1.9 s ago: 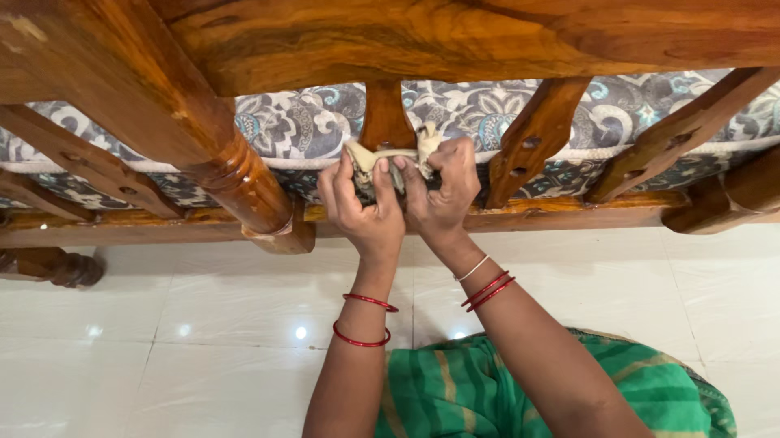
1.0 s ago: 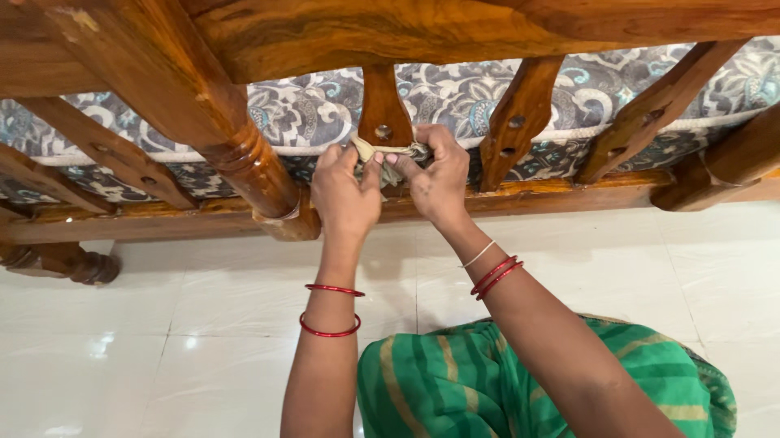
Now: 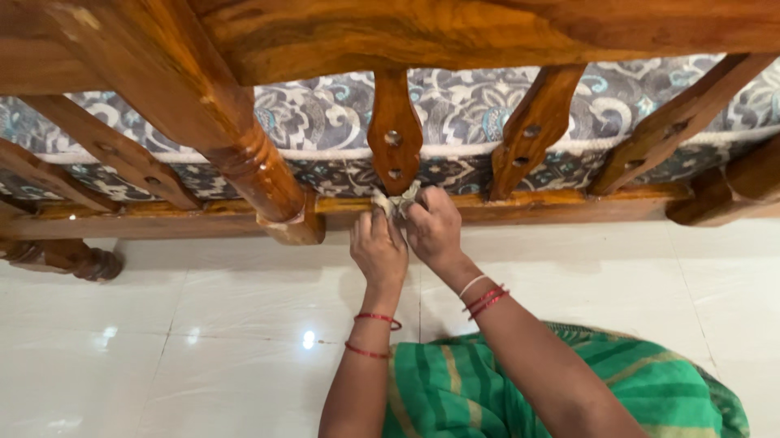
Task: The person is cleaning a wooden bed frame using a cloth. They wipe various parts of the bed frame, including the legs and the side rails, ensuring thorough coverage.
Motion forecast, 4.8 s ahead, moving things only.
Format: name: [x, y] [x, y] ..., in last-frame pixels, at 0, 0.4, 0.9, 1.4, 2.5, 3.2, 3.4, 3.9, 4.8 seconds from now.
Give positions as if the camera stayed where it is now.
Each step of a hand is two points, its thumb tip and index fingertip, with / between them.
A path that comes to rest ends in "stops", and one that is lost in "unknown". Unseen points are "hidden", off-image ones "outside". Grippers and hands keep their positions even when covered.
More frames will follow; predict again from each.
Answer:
beige cleaning cloth: [397, 201] [391, 168] [401, 200] [376, 223] [377, 218] [348, 229] [369, 227] [453, 224] [420, 221]
left hand: [392, 212]/[381, 199] [384, 179]/[370, 159] [401, 212]/[391, 190] [380, 235]/[359, 225] [384, 243]/[370, 237] [361, 241]/[345, 237] [382, 240]/[370, 234] [445, 236]/[437, 227] [420, 240]/[409, 234]
right hand: [403, 209]/[407, 210] [402, 178]/[400, 159] [409, 214]/[406, 202] [388, 233]/[387, 218] [383, 230]/[379, 218] [355, 252]/[342, 242] [381, 254]/[372, 246] [456, 234]/[442, 231] [426, 243]/[410, 232]

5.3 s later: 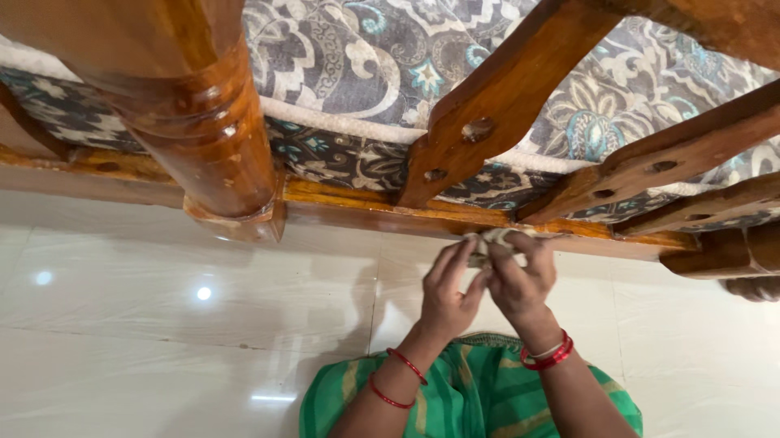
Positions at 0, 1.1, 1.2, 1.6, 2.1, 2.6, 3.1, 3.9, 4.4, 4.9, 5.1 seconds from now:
beige cleaning cloth: [489, 245] [569, 253] [589, 255] [595, 264] [555, 262] [398, 256] [379, 271] [373, 288] [350, 215] [346, 230] [381, 207]
left hand: [485, 270]/[472, 238] [550, 266]/[549, 258] [576, 268]/[575, 257] [603, 297]/[608, 283] [550, 273]/[545, 266] [383, 276]/[369, 256] [352, 282]/[343, 258] [359, 285]/[343, 278] [348, 212]/[241, 165] [348, 245]/[333, 216] [381, 215]/[373, 189]
right hand: [488, 250]/[490, 245] [570, 265]/[566, 259] [591, 264]/[590, 259] [629, 274]/[600, 259] [615, 261]/[557, 237] [494, 246]/[410, 222] [450, 244]/[379, 248] [381, 296]/[386, 276] [365, 219]/[364, 201] [369, 242]/[364, 207] [408, 205]/[405, 169]

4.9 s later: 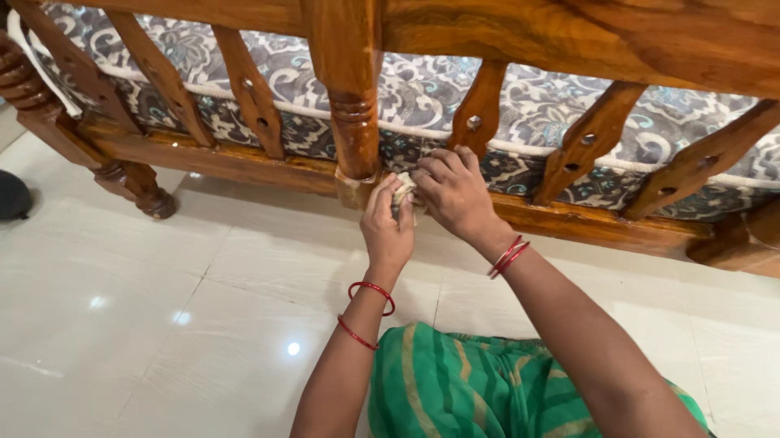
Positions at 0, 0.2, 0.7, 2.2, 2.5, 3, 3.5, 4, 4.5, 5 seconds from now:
beige cleaning cloth: [405, 189] [426, 181] [442, 193] [320, 142] [300, 162] [276, 67] [319, 18] outside [318, 6] [345, 54]
left hand: [406, 198]/[399, 182] [427, 186]/[422, 171] [442, 198]/[431, 154] [289, 104]/[343, 94] [283, 135]/[304, 134] [282, 79]/[273, 70] [314, 67]/[308, 57] [303, 39]/[295, 13] [303, 27]/[295, 17] [322, 58]/[324, 37]
right hand: [417, 194]/[414, 174] [442, 179]/[439, 159] [446, 166]/[451, 149] [336, 151]/[335, 141] [299, 128]/[288, 111] [277, 0]/outside [318, 36]/[318, 20] [302, 3]/outside [316, 29]/[313, 7] [356, 57]/[346, 41]

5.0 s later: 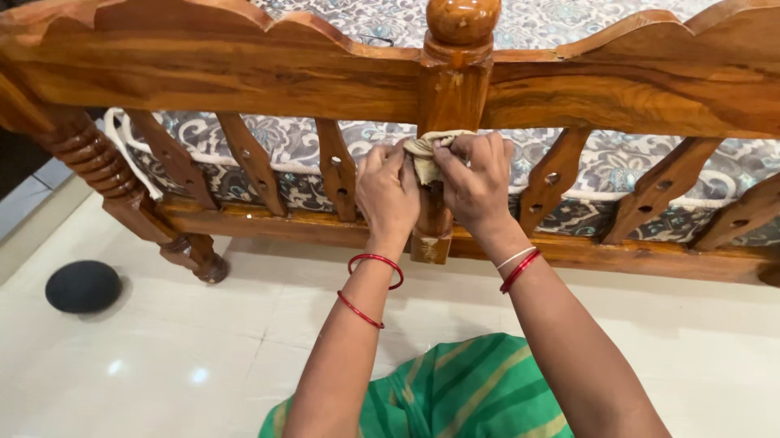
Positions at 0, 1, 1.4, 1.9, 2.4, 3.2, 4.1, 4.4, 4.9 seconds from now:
beige cleaning cloth: [429, 155] [453, 113] [464, 129] [448, 88] [431, 167] [440, 195] stops
left hand: [405, 157]/[407, 139] [442, 140]/[410, 100] [445, 157]/[420, 103] [436, 83]/[412, 47] [420, 169]/[406, 144] [414, 196]/[411, 176] [405, 158]/[428, 143] [417, 170]/[420, 156] [411, 177]/[413, 173]
right hand: [441, 157]/[435, 147] [475, 124]/[505, 100] [495, 139]/[517, 120] [471, 89]/[496, 65] [452, 169]/[473, 153] [432, 203]/[476, 192] [456, 200]/[458, 184] [465, 188]/[484, 176] [497, 156]/[497, 163]

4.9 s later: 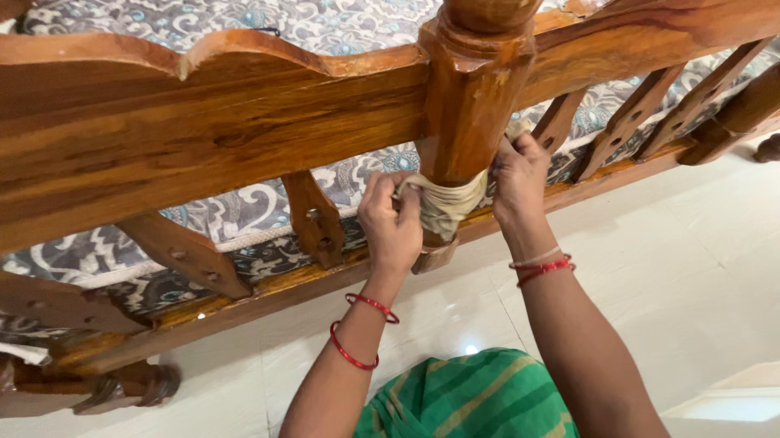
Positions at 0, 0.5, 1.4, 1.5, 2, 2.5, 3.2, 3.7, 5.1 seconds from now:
beige cleaning cloth: [447, 202] [444, 210] [439, 219] [441, 218] [439, 209] [446, 215] [439, 239] [440, 246] [405, 245]
left hand: [409, 188]/[410, 182] [410, 191]/[408, 185] [406, 198]/[402, 194] [408, 199]/[402, 196] [407, 145]/[394, 141] [409, 200]/[404, 196] [406, 223]/[407, 215] [440, 248]/[417, 225] [412, 261]/[408, 246]
right hand: [494, 129]/[496, 137] [476, 122]/[471, 120] [473, 136]/[475, 129] [465, 134]/[471, 128] [486, 171]/[486, 169] [464, 121]/[468, 116] [475, 198]/[485, 196] [451, 238]/[462, 218] [418, 274]/[413, 257]

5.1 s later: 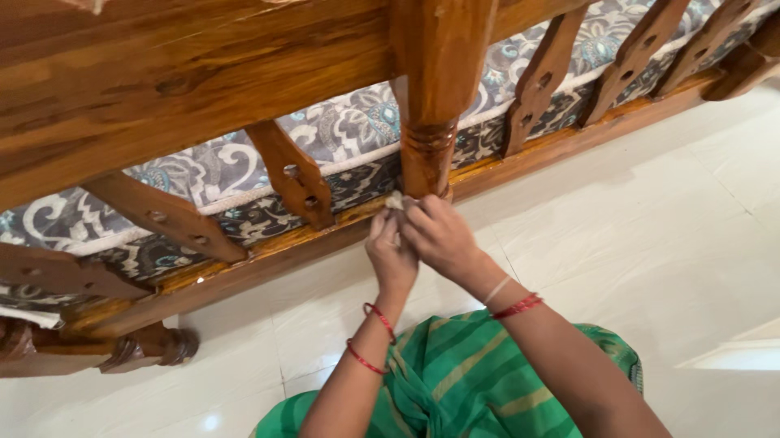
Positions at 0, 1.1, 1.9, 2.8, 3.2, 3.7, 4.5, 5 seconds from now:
beige cleaning cloth: [397, 204] [430, 215] [326, 262] [393, 242] [369, 216] [388, 203] [397, 251] [406, 217]
left hand: [407, 222]/[403, 207] [428, 219]/[410, 208] [331, 268]/[318, 240] [362, 248]/[365, 240] [338, 259]/[351, 241] [366, 264]/[390, 246] [374, 277]/[388, 260] [366, 261]/[375, 241]
right hand: [411, 233]/[405, 215] [448, 217]/[453, 216] [338, 277]/[344, 250] [388, 258]/[396, 228] [353, 240]/[347, 218] [380, 231]/[380, 206] [403, 274]/[404, 249] [382, 243]/[398, 210]

